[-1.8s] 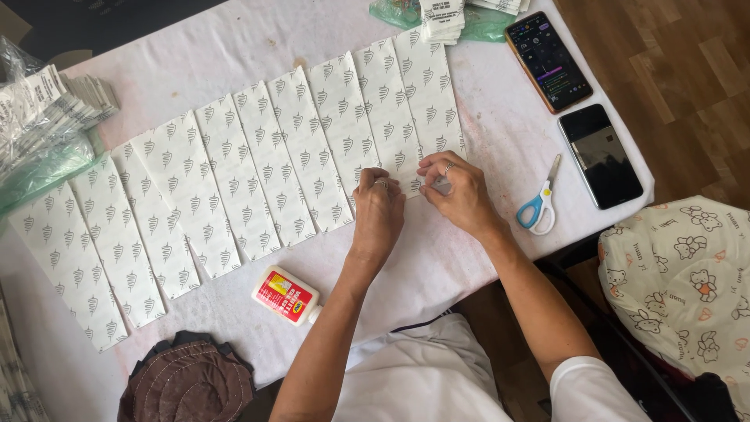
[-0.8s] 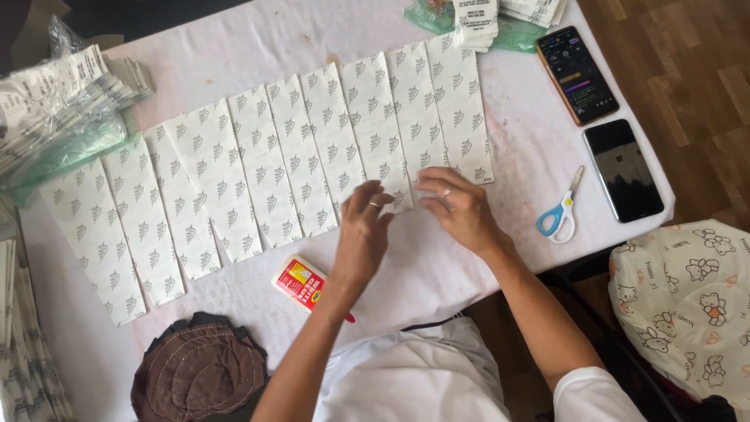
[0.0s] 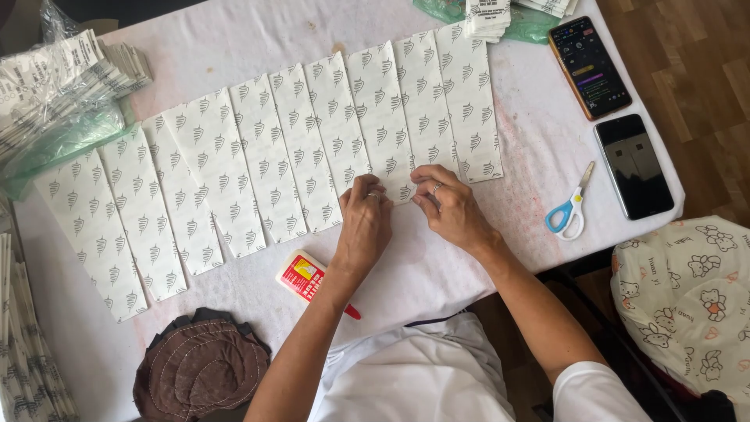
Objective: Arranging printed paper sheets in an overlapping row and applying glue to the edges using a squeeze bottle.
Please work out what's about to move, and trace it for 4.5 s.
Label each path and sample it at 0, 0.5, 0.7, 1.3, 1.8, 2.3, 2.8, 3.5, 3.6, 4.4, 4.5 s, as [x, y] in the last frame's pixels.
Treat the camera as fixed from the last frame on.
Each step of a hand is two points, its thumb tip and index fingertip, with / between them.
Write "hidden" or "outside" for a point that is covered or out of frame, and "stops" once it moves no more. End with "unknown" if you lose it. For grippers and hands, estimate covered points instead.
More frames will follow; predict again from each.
white printed paper sleeve: [381, 123] [380, 122] [379, 121] [372, 132] [395, 114] stops
left hand: [389, 203]/[385, 206] [385, 205]/[383, 197] [399, 200]/[388, 192] [345, 217]/[347, 206] [366, 221]/[367, 206] [364, 223]/[361, 206] [361, 223]/[358, 220] [357, 215]/[352, 210] [355, 216]/[352, 209] [314, 230]/[312, 216] [306, 235]/[306, 223]
right hand: [414, 195]/[421, 199] [411, 198]/[415, 187] [408, 198]/[411, 185] [380, 209]/[366, 205] [402, 191]/[380, 183] [382, 213]/[372, 200] [382, 217]/[385, 216] [368, 213]/[376, 199] [374, 210]/[374, 199] [356, 215]/[342, 207] [338, 227]/[328, 218]

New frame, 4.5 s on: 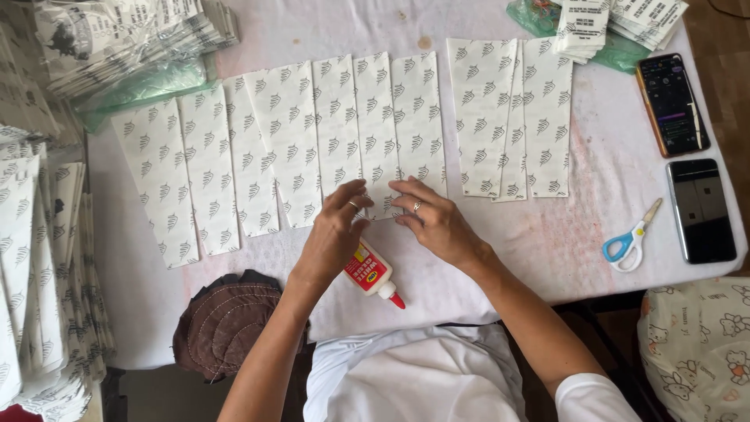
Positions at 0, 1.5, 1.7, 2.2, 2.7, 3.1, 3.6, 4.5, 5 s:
white printed paper sleeve: [287, 143] [287, 143] [287, 143] [287, 143] [287, 143] [287, 143] [287, 143] [287, 143] [330, 130]
white printed paper sleeve: [337, 131] [337, 131] [337, 131] [336, 134] [346, 131] [346, 133] [351, 128] [346, 132] [378, 138]
white printed paper sleeve: [376, 132] [374, 129] [373, 130] [413, 121] [439, 119] stops
left hand: [367, 219]/[370, 207] [380, 208]/[372, 202] [368, 210]/[370, 204] [337, 208]/[351, 193] [359, 215]/[368, 200] [363, 218]/[362, 217] [362, 209]/[360, 209] [354, 211]/[355, 200] [353, 198]/[362, 173]
right hand: [400, 216]/[393, 206] [400, 206]/[394, 195] [402, 205]/[394, 194] [419, 200]/[415, 164] [382, 211]/[378, 201] [388, 213]/[388, 210] [383, 204]/[390, 205] [387, 205]/[377, 194] [401, 205]/[391, 178]

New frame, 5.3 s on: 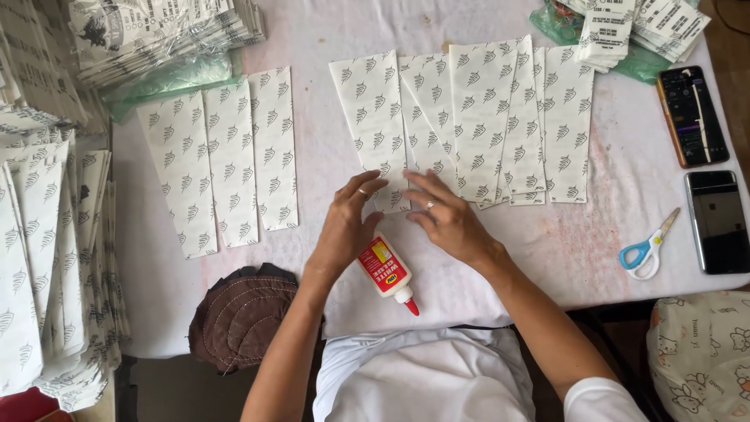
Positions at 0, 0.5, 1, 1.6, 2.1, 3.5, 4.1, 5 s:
white printed paper sleeve: [232, 162] [232, 162] [232, 162] [232, 162] [232, 162] [232, 162] [232, 162] [317, 136]
white printed paper sleeve: [274, 148] [274, 148] [274, 148] [274, 148] [281, 141] [335, 134] [334, 136] [366, 142]
white printed paper sleeve: [371, 127] [369, 130] [367, 127] [358, 132] [354, 137] stops
left hand: [377, 209]/[385, 182] [378, 212]/[382, 210] [377, 206]/[376, 205] [384, 204]/[375, 194] [324, 193]/[313, 170] [349, 208]/[342, 212] [347, 206]/[332, 195] [355, 191]/[346, 160]
right hand: [409, 214]/[400, 194] [402, 210]/[406, 208] [400, 204]/[409, 204] [404, 202]/[398, 190] [407, 203]/[384, 191] [368, 206]/[373, 207] [372, 207]/[364, 194] [396, 206]/[385, 192]

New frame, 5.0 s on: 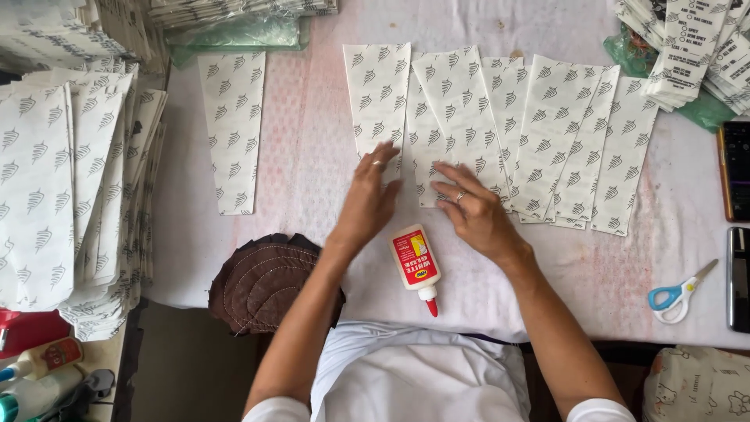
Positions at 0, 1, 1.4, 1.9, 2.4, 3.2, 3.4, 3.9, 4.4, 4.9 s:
white printed paper sleeve: [233, 131] [233, 131] [233, 131] [233, 131] [349, 121] [365, 119] [368, 117] stops
white printed paper sleeve: [379, 117] [378, 119] [378, 119] [378, 121] [431, 112] stops
left hand: [400, 180]/[398, 147] [368, 196]/[361, 197] [363, 195]/[357, 184] [326, 184]/[331, 168] [393, 177]/[371, 147] [359, 201]/[363, 186] [360, 203]/[362, 199] [362, 202]/[358, 202] stops
right hand: [439, 202]/[431, 187] [389, 197]/[394, 197] [385, 196]/[389, 189] [394, 197]/[389, 188] [426, 198]/[407, 182] [384, 203]/[378, 188] [386, 202]/[382, 190] [384, 204]/[383, 196] [383, 200]/[385, 198] [381, 193]/[388, 196]

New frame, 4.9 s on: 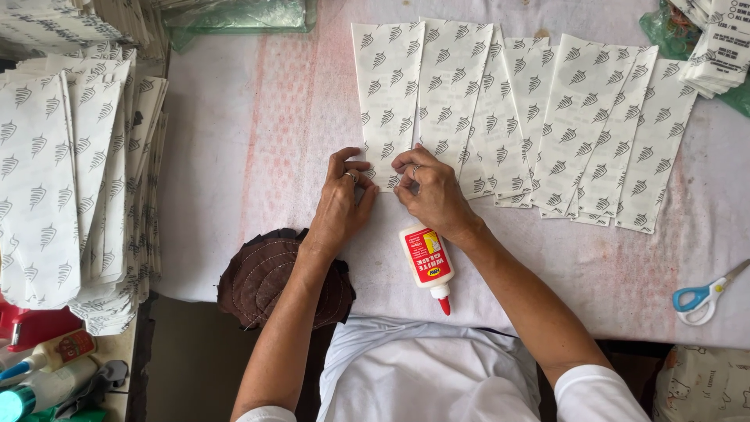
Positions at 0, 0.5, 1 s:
left hand: [375, 189]/[369, 190] [362, 185]/[359, 171] [372, 185]/[360, 156]

